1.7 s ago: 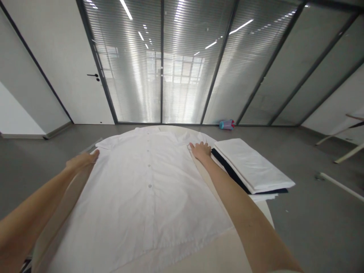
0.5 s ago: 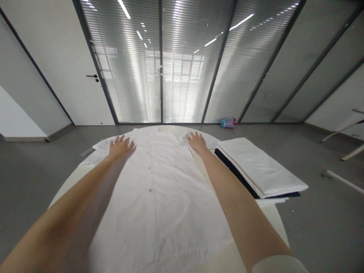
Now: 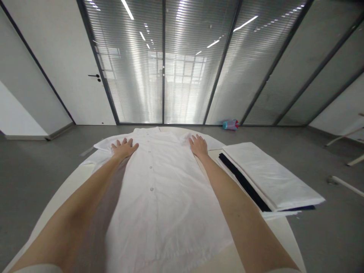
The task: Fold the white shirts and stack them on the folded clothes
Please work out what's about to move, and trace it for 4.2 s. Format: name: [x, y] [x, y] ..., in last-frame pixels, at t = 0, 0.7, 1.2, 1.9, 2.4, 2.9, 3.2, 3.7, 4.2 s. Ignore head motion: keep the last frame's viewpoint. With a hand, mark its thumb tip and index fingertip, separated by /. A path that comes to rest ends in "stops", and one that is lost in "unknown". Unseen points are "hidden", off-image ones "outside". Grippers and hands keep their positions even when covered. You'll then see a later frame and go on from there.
white button-up shirt: [155, 190] [146, 202] [146, 202] [143, 208] [142, 209] [142, 212] stops
left hand: [138, 144]/[132, 141] [115, 215]/[124, 195] outside outside outside outside outside outside outside
right hand: [189, 139]/[192, 137] [178, 163]/[180, 155] [194, 220]/[188, 209] [235, 246]/[226, 240] [238, 244]/[227, 235] [243, 242]/[235, 242] [241, 244]/[236, 246] [241, 243]/[238, 246] [241, 247]/[242, 252]

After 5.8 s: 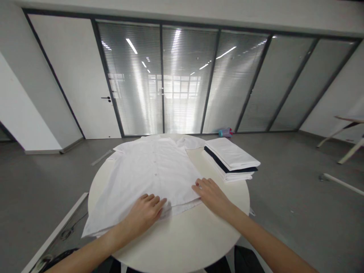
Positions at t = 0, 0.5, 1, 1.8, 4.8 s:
left hand: [160, 207]/[165, 204] [162, 208]/[165, 206] [160, 208]/[163, 207] [154, 172]/[155, 172] [127, 149]/[129, 148]
right hand: [202, 190]/[195, 190] [213, 191]/[206, 191] [218, 191]/[210, 191] [186, 175]/[186, 173] [167, 154]/[166, 151]

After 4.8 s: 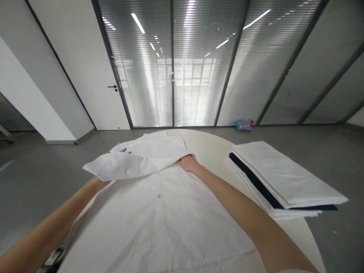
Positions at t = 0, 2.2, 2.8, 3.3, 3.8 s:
left hand: [123, 156]/[128, 152] [112, 204]/[105, 205] [110, 203]/[104, 207] [116, 202]/[116, 190] [122, 208]/[127, 190]

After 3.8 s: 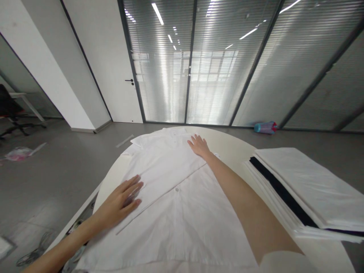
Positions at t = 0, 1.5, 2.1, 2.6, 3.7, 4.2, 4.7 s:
left hand: [137, 198]/[142, 182] [117, 155]/[121, 161] [132, 132]/[133, 129] [158, 173]/[161, 169] unknown
right hand: [188, 142]/[191, 137] [189, 147]/[193, 143] [191, 145]/[191, 142] [225, 143]/[209, 148] [231, 143]/[228, 144] [229, 189]/[225, 186] [229, 187]/[228, 179]

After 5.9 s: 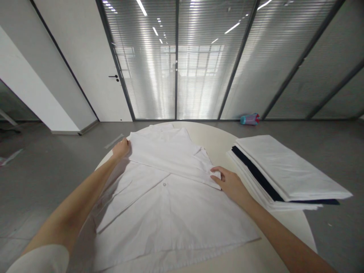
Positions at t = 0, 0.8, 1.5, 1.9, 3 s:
white button-up shirt: [166, 191] [165, 191] [175, 196] [175, 196] [176, 193]
left hand: [129, 142]/[128, 144] [155, 154]/[154, 150] [175, 169]/[176, 156] [167, 158]/[166, 150] [169, 125]/[169, 126]
right hand: [212, 176]/[210, 173] [205, 169]/[203, 163] [201, 181]/[202, 168] [202, 184]/[202, 170] [202, 186]/[202, 169]

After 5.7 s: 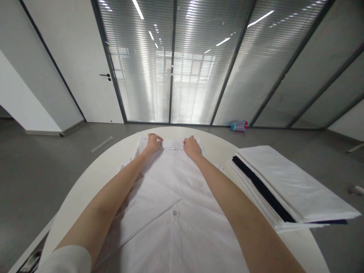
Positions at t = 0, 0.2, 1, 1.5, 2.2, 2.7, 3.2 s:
white button-up shirt: [173, 206] [173, 206] [173, 208] [173, 213] [172, 211] [167, 207] [167, 220]
left hand: [160, 143]/[162, 141] [161, 142]/[163, 139] [169, 146]/[162, 139] [169, 153]/[171, 146] outside/[116, 270] outside outside
right hand: [187, 144]/[184, 144] [185, 144]/[182, 141] [178, 144]/[186, 139] [183, 147]/[185, 140] [257, 243]/[259, 243] [271, 267]/[278, 269] outside

